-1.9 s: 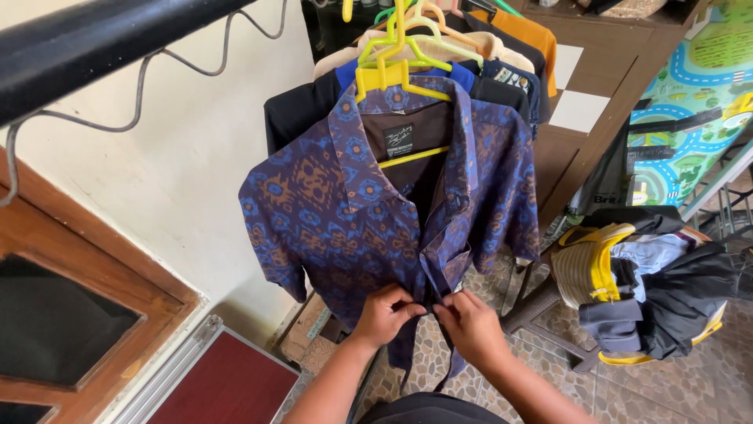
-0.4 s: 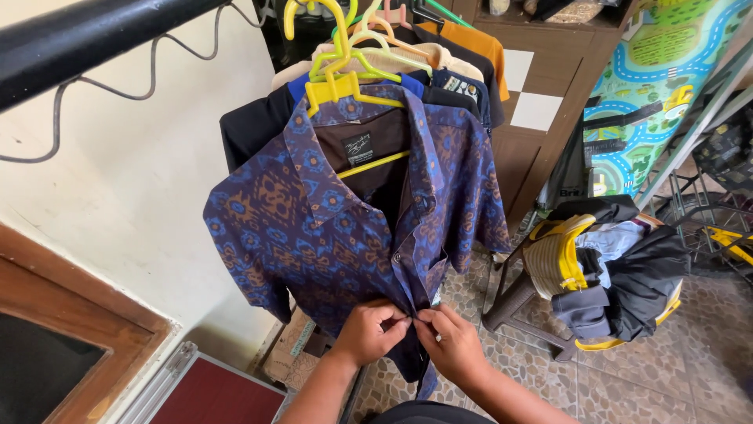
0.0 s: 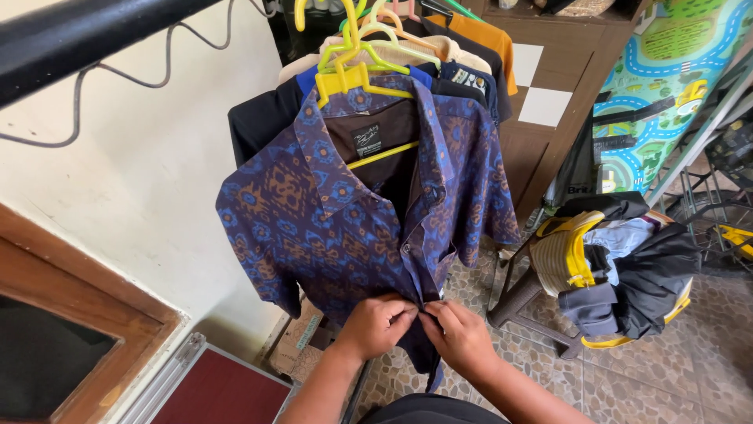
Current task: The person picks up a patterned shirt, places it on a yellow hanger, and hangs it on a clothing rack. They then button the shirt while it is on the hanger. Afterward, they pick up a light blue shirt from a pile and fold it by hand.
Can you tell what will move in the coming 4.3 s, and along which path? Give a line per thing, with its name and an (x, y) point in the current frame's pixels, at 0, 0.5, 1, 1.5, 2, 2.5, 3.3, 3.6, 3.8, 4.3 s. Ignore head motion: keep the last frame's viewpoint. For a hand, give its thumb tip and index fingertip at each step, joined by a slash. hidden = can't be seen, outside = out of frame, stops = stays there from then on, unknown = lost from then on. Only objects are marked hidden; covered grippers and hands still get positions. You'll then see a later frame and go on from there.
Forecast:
purple patterned shirt: (376, 218) (372, 223) (380, 222) (376, 217) (376, 214) (370, 219) (368, 228) (357, 229) (347, 233) (349, 240)
left hand: (412, 313)/(418, 312) (422, 306)/(422, 302) (422, 309)/(431, 302) (418, 310)/(403, 289) (432, 344)/(422, 329) (409, 344)/(396, 314) (344, 351)/(341, 354) (332, 365)/(335, 363) (350, 397)/(342, 386) (352, 401)/(353, 395)
right hand: (422, 316)/(428, 308) (429, 314)/(433, 309) (443, 317)/(440, 301) (432, 331)/(439, 324) (433, 333)/(432, 328) (429, 333)/(426, 332) (410, 379)/(420, 371) (405, 373)/(414, 374) (382, 383)/(393, 381) (360, 397)/(363, 394)

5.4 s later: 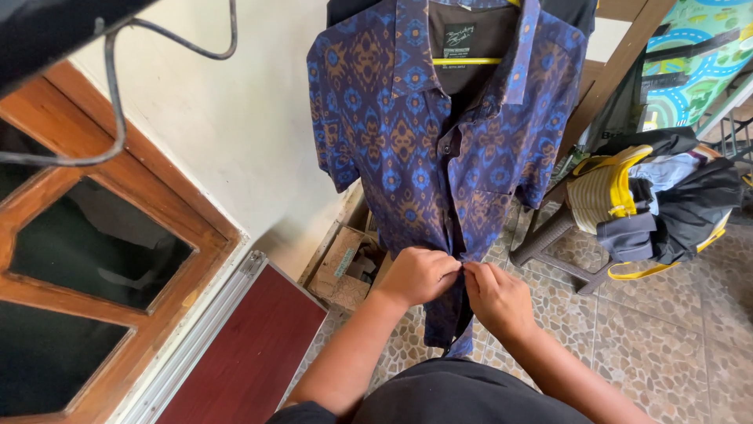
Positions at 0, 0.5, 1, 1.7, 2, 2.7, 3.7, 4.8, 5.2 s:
left hand: (464, 269)/(453, 274) (463, 284)/(443, 266) (464, 282)/(456, 272) (435, 272)/(439, 272) (422, 271)/(422, 267) (401, 248)/(409, 239) (456, 266)/(444, 277) (415, 247)/(418, 246) (378, 238)/(389, 235)
right hand: (471, 271)/(468, 268) (466, 268)/(467, 263) (469, 267)/(471, 265) (459, 278)/(463, 274) (467, 279)/(470, 269) (495, 269)/(497, 274) (463, 282)/(463, 270) (494, 259)/(493, 252) (486, 285)/(493, 270)

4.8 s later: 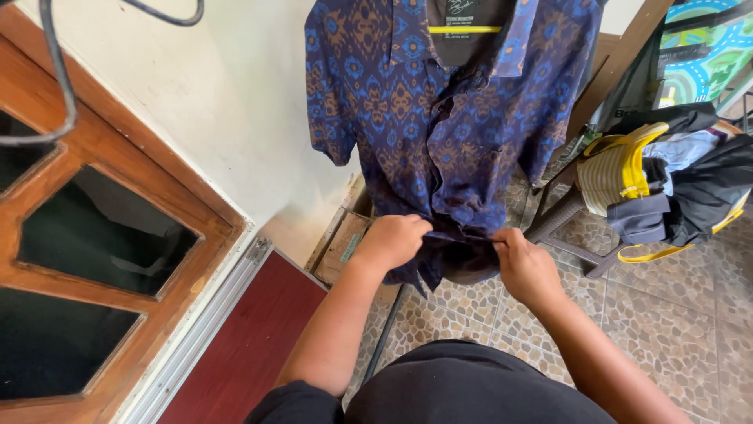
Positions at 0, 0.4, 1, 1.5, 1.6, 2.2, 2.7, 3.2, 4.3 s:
left hand: (419, 236)/(423, 235) (381, 228)/(393, 224) (436, 242)/(438, 244) (456, 251)/(450, 269) (457, 251)/(450, 267) (467, 252)/(462, 259) (481, 232)/(476, 240) (483, 201)/(478, 218) (414, 49)/(441, 29)
right hand: (501, 248)/(499, 240) (492, 274)/(500, 259) (489, 259)/(488, 255) (472, 264)/(471, 261) (470, 264)/(468, 257) (476, 260)/(485, 266) (481, 250)/(484, 249) (490, 216)/(482, 214) (530, 51)/(564, 35)

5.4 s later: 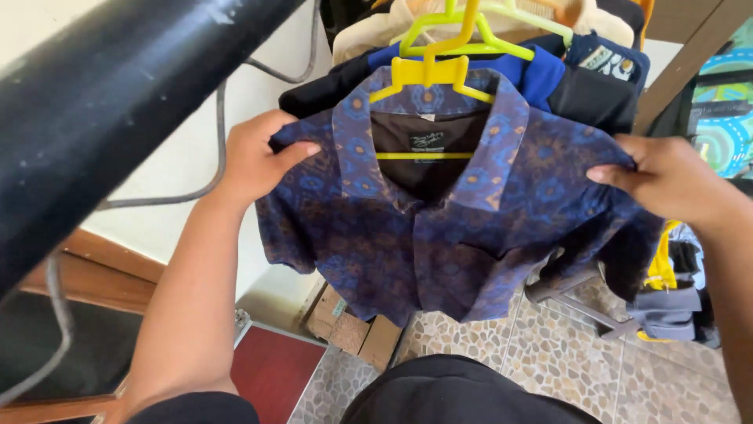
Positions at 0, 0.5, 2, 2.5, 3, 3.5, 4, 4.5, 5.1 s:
purple patterned shirt: (435, 224) (435, 219) (664, 214) stops
black jacket: (749, 283) (749, 283) (749, 283) (749, 283) (749, 283) outside outside outside outside
left hand: (316, 144)/(301, 139) (342, 242)/(317, 205) (598, 340)/(595, 327) (706, 279)/(701, 271) (751, 264)/(746, 264) (750, 244)/(740, 244) (751, 249)/(744, 248) (748, 235)/(740, 234) (746, 237)/(738, 235)
right hand: (594, 176)/(601, 168) (565, 255)/(560, 223) unknown

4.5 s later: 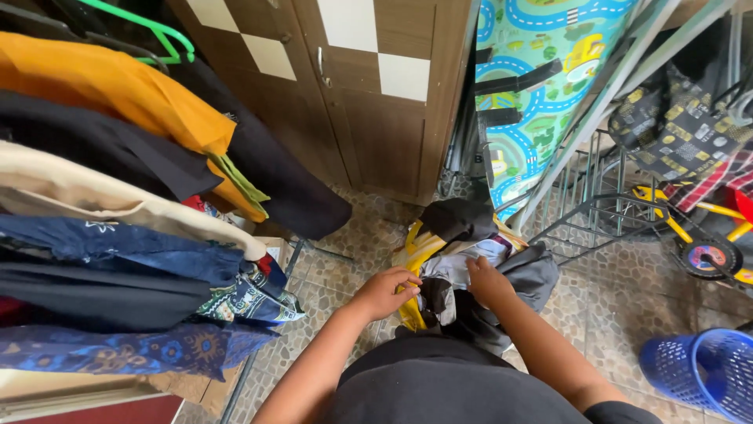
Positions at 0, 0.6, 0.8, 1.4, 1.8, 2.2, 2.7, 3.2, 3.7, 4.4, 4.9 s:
light blue shirt: (459, 264) (459, 264) (459, 264) (462, 260) (460, 250) (463, 257) (456, 267) (469, 274) (452, 262) (445, 157) (410, 163)
black jacket: (518, 289) (515, 290) (520, 294) (509, 298) (513, 288) (520, 291) (482, 302) stops
left hand: (417, 289)/(421, 285) (421, 290)/(424, 284) (420, 288)/(424, 282) (427, 314)/(442, 291) (432, 280)/(436, 278) (455, 270)/(452, 266) (480, 228)/(472, 227) (427, 295)/(423, 250) (443, 233)/(441, 211) (362, 75)/(350, 42) (354, 117)/(344, 87)
right hand: (474, 285)/(472, 258) (489, 304)/(487, 281) (489, 290)/(489, 286) (511, 266)/(513, 256) (481, 287)/(482, 266) (485, 298)/(489, 274) (460, 296)/(469, 262) (539, 255)/(532, 244) (549, 272)/(536, 258) (531, 267)/(529, 260) (473, 258)/(478, 232)

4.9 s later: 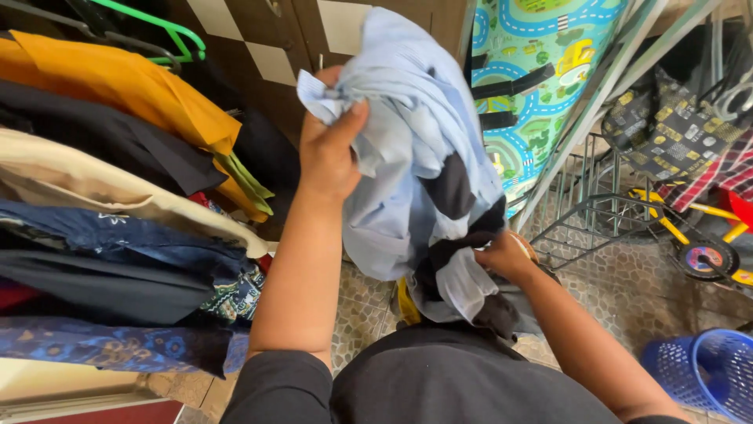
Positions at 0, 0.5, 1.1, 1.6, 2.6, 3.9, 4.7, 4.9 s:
light blue shirt: (412, 159) (395, 141) (318, 153) (318, 183) (292, 272) outside outside outside
left hand: (361, 106)/(350, 78) (396, 223)/(348, 145) (302, 148)/(277, 124) (270, 157)/(254, 129) (292, 270)/(277, 192) outside/(320, 402) outside/(256, 352) outside/(286, 381)
right hand: (474, 253)/(478, 227) (432, 172)/(416, 162) (451, 230)/(452, 218) (427, 229)/(429, 200) (403, 211)/(348, 181) (378, 374)/(358, 329) (325, 334)/(331, 352) (290, 344)/(299, 360)

